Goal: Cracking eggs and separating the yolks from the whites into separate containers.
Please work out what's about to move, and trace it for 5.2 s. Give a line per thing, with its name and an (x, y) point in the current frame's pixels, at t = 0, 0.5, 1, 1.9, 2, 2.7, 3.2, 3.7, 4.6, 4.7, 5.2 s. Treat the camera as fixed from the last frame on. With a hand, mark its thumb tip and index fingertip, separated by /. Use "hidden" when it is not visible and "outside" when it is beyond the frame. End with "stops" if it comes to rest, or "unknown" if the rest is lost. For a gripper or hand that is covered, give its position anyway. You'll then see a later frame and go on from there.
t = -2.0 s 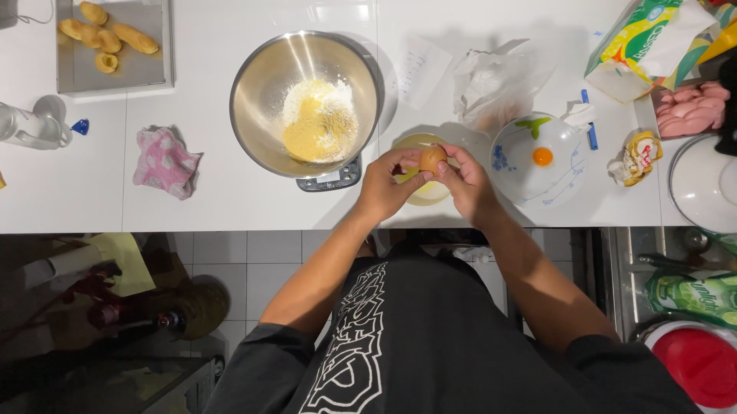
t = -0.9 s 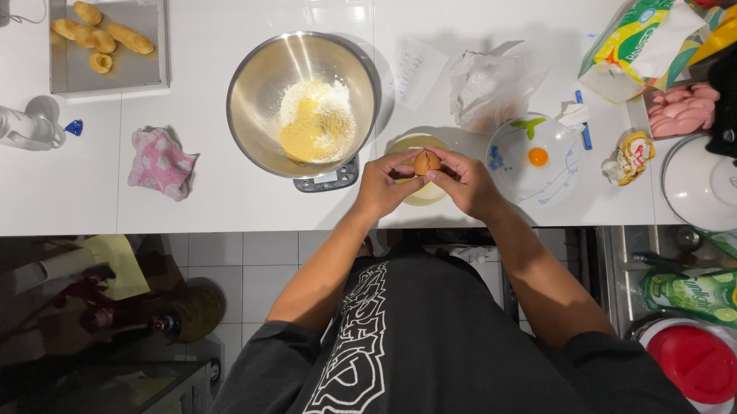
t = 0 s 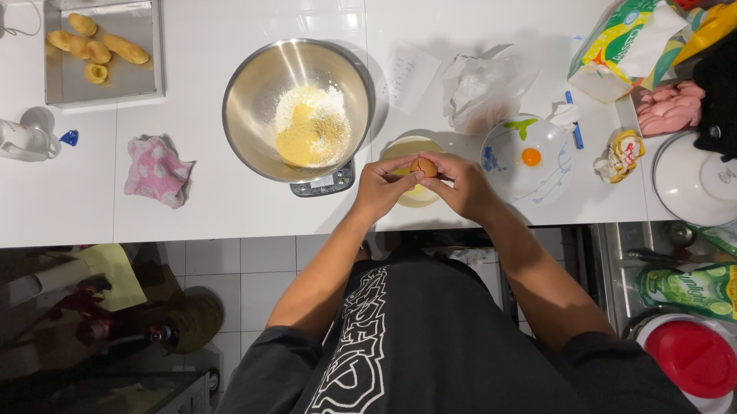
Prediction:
brown eggshell, larger part: (425, 168) (423, 168) (422, 166) (424, 166) (424, 167) (431, 167) (430, 169) (432, 168) (439, 166) (440, 167) (442, 160)
small eggshell piece: hidden hidden hidden (412, 175) (413, 175) (412, 170) (411, 172) (410, 173) (394, 175) stops
orange egg yolk: hidden hidden hidden (416, 168) (416, 168) (426, 167) (426, 169) (427, 168) (432, 168) (433, 169) (437, 162)
left hand: (423, 178)/(417, 157) (419, 174)/(412, 157) (418, 173)/(411, 156) (417, 172)/(413, 155) (416, 172)/(413, 154) (413, 167)/(412, 155) (409, 170)/(408, 162) (407, 173)/(405, 165) (391, 174)/(389, 170) stops
right hand: (422, 178)/(420, 151) (420, 179)/(417, 155) (419, 177)/(418, 154) (421, 178)/(422, 152) (422, 177)/(422, 152) (428, 177)/(426, 152) (428, 180)/(427, 153) (428, 181)/(427, 152) (435, 178)/(434, 152) (435, 178)/(434, 154) (441, 175)/(438, 147)

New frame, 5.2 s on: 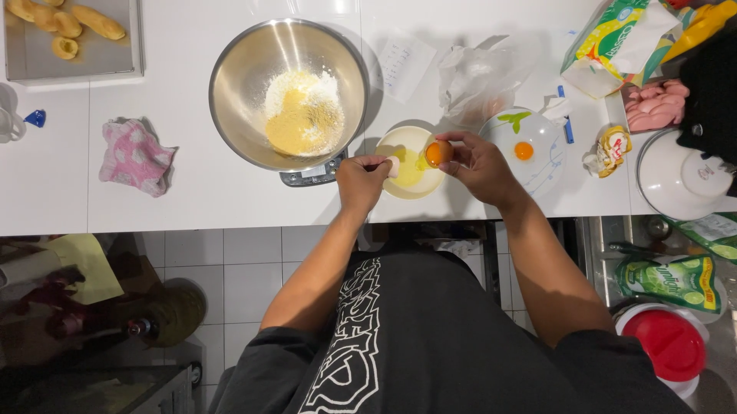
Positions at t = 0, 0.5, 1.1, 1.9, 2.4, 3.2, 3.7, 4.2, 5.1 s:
brown eggshell, larger part: (440, 152) (440, 153) (438, 152) (430, 153) (434, 156) (451, 138) (449, 138) (437, 154) (425, 158)
small eggshell piece: (391, 167) (392, 167) (390, 168) (389, 168) (389, 169) (392, 169) (395, 166) (406, 165) (412, 165)
orange egg yolk: (435, 153) (436, 153) (434, 154) (427, 156) (430, 158) (449, 139) (446, 140) (431, 155) hidden
left hand: (386, 164)/(384, 160) (386, 165)/(385, 161) (386, 164)/(383, 161) (385, 165)/(384, 160) (384, 167)/(382, 163) (387, 166)/(385, 162) (390, 167)/(387, 160) (405, 165)/(404, 156) (418, 163)/(418, 149)
right hand: (439, 166)/(436, 138) (439, 166)/(441, 136) (440, 167)/(441, 137) (433, 167)/(433, 140) (435, 172)/(436, 143) (454, 154)/(456, 119) (450, 156)/(455, 121) (434, 173)/(435, 142) (422, 173)/(415, 146)

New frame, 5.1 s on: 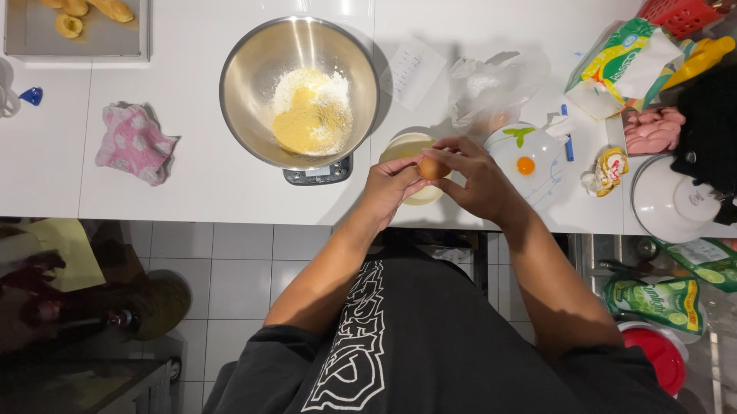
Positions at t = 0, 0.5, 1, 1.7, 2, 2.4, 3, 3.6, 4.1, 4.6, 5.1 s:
brown eggshell, larger part: (434, 167) (432, 167) (441, 161) (451, 152) (459, 154) (449, 162) (448, 164) (466, 151) (534, 155) (537, 178) (612, 158)
orange egg yolk: hidden hidden (424, 166) (426, 163) (425, 162) (426, 164) (442, 165) (461, 152) (528, 155) (526, 168) (524, 178)
left hand: (425, 172)/(425, 157) (427, 170)/(427, 154) (430, 166)/(429, 150) (427, 164)/(427, 147) (423, 165)/(423, 148) (426, 164)/(425, 150) (429, 163)/(427, 155) (413, 164)/(413, 158) (406, 166)/(406, 161) (408, 172)/(402, 165) (418, 168)/(413, 164)
right hand: (430, 181)/(425, 155) (429, 182)/(420, 156) (435, 177)/(429, 150) (440, 168)/(442, 138) (454, 168)/(459, 139) (445, 178)/(446, 150) (441, 181)/(447, 153) (466, 167)/(472, 135) (526, 168)/(543, 143) (532, 188)/(543, 169) (595, 164)/(626, 151)

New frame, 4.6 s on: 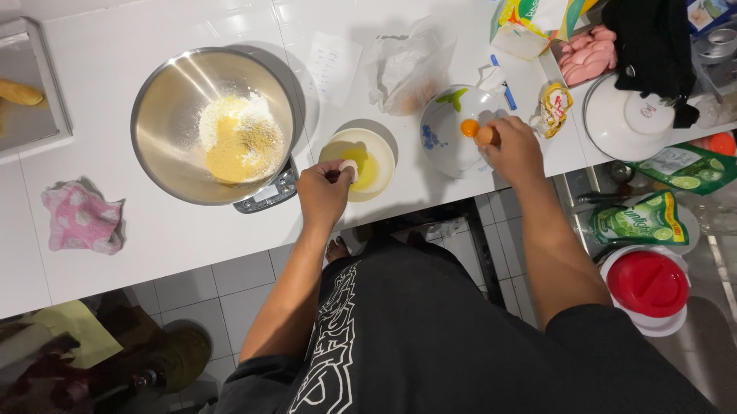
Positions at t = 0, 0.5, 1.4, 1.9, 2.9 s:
brown eggshell, larger part: (486, 136) (540, 99) hidden hidden hidden
small eggshell piece: (349, 170) (356, 166) (390, 226) hidden hidden
left hand: (348, 170)/(342, 165) (356, 164)/(352, 160) (386, 222)/(386, 215) (397, 240)/(394, 239) (416, 266)/(416, 256)
right hand: (484, 148)/(489, 125) (526, 110)/(551, 89) (439, 211)/(443, 225) (516, 257)/(517, 260) (559, 409)/(559, 408)

